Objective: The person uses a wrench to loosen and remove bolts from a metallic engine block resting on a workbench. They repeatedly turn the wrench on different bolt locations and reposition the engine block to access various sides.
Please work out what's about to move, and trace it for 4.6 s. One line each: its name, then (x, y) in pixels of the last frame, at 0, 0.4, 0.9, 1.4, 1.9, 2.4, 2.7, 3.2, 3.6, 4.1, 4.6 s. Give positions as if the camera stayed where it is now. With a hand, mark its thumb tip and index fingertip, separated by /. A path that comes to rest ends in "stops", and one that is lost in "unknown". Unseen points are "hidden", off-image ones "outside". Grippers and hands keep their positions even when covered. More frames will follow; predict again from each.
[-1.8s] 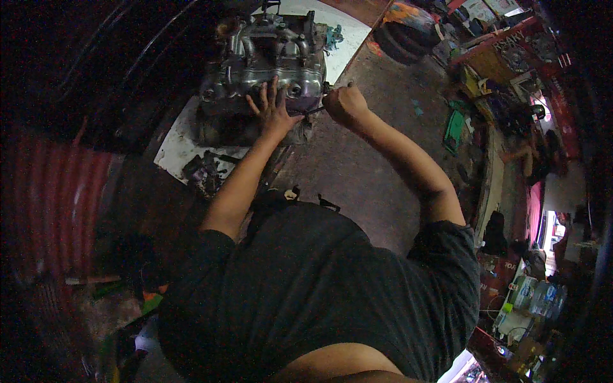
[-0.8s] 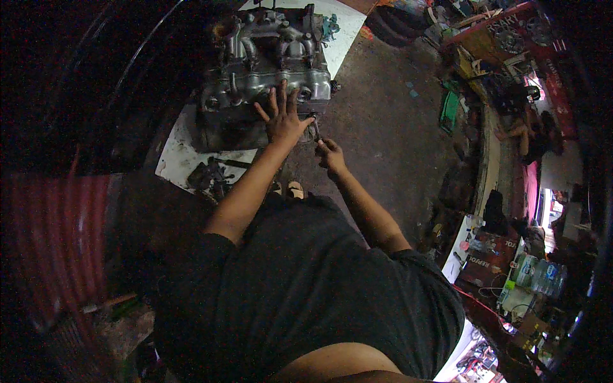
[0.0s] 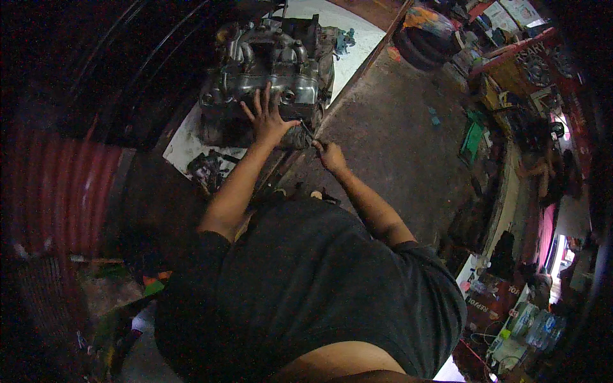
metal wrench: (311, 137) (323, 122) (310, 119) (318, 140) (310, 142) (315, 140) (329, 128) (315, 115) (319, 136) (309, 140) (311, 139)
right hand: (315, 143)/(318, 142) (337, 123)/(339, 119) (320, 116)/(321, 115) (319, 146)/(318, 147) (309, 146)/(307, 147) (315, 143)/(314, 145) (343, 133)/(345, 133) (326, 111)/(328, 110) (322, 142)/(320, 145) (310, 145)/(308, 150) (310, 143)/(310, 143)

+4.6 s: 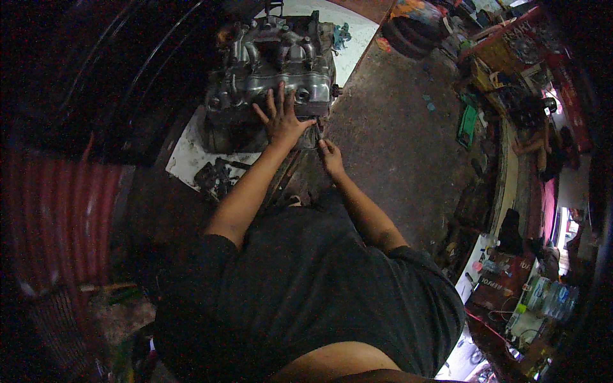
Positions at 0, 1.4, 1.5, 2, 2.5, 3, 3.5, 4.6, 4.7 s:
metal wrench: (320, 137) (333, 136) (326, 140) (319, 138) (319, 137) (329, 131) (331, 114) (317, 139) (315, 139)
right hand: (320, 142)/(319, 142) (335, 142)/(334, 144) (328, 144)/(326, 145) (321, 144)/(318, 147) (321, 141)/(320, 142) (332, 136)/(333, 135) (342, 113)/(347, 111) (316, 144)/(313, 145) (315, 143)/(312, 145)

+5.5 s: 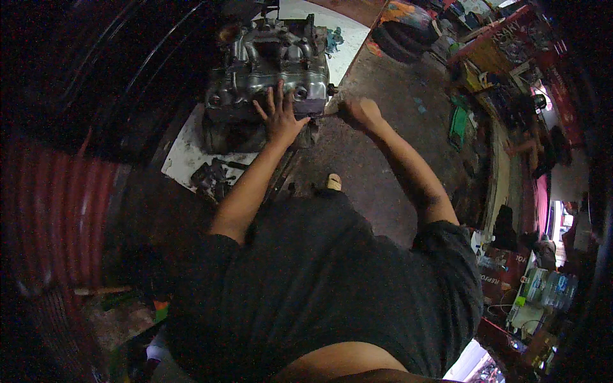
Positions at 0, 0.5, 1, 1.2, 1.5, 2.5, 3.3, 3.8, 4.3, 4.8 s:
metal wrench: (331, 114) (340, 112) (318, 139) (316, 138) (316, 137) (333, 127) (315, 138) (318, 134) (334, 119) (334, 125)
right hand: (340, 113)/(347, 112) (343, 116)/(350, 121) (321, 143)/(318, 151) (316, 143)/(314, 149) (315, 140)/(313, 146) (342, 130)/(348, 130) (317, 143)/(314, 149) (323, 137)/(321, 140) (343, 117)/(347, 116) (344, 129)/(346, 127)

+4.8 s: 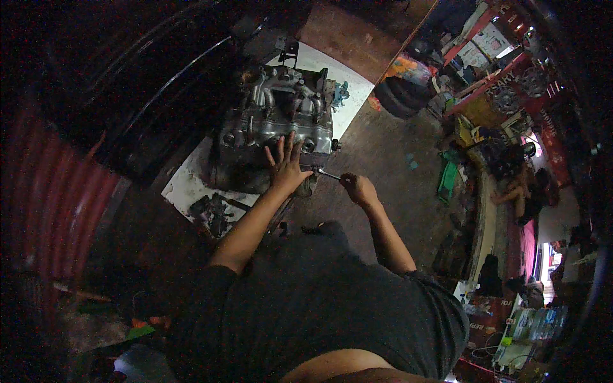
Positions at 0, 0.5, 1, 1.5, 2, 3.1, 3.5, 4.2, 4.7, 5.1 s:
metal wrench: (334, 177) (327, 184) (314, 187) (311, 188) (317, 185) (324, 186) (316, 187) (318, 184) (335, 169) (334, 180)
right hand: (343, 182)/(345, 180) (329, 190)/(329, 193) (313, 193)/(311, 193) (311, 191)/(308, 191) (320, 189)/(320, 191) (326, 191)/(324, 198) (317, 192)/(313, 199) (322, 188)/(325, 190) (345, 166)/(352, 166) (336, 184)/(335, 187)

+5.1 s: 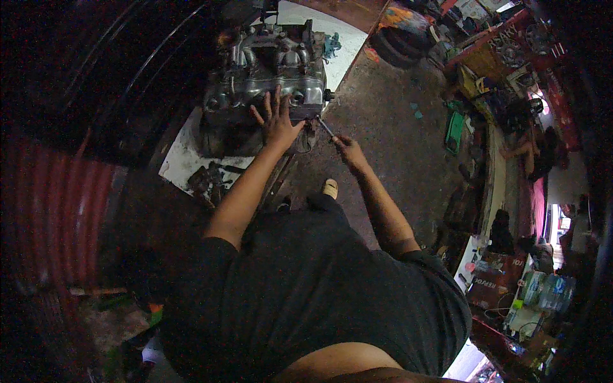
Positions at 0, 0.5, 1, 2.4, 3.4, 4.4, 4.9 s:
metal wrench: (330, 133) (315, 142) (316, 140) (314, 142) (328, 123) (314, 139) (311, 141)
right hand: (333, 136)/(333, 140) (317, 145)/(314, 153) (318, 143)/(318, 147) (316, 147)/(312, 156) (344, 125)/(343, 122) (316, 143)/(311, 149) (311, 146)/(310, 148)

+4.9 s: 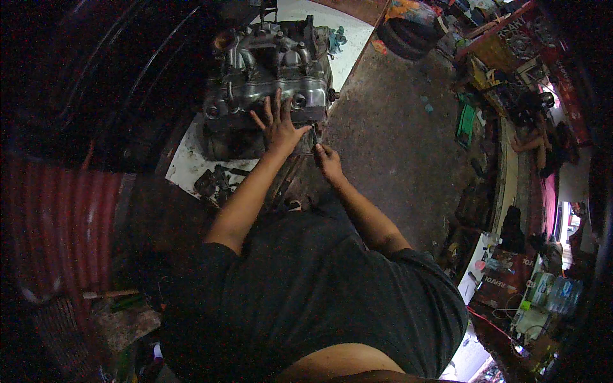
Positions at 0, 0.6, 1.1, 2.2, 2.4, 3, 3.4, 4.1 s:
metal wrench: (316, 141) (333, 127) (325, 117) stops
left hand: (306, 129)/(285, 97) (310, 131)/(287, 96) (292, 126)/(278, 91) (288, 127)/(279, 94) stops
right hand: (316, 147)/(316, 148) (335, 132)/(345, 130) (314, 125)/(314, 132) (311, 121)/(311, 127) stops

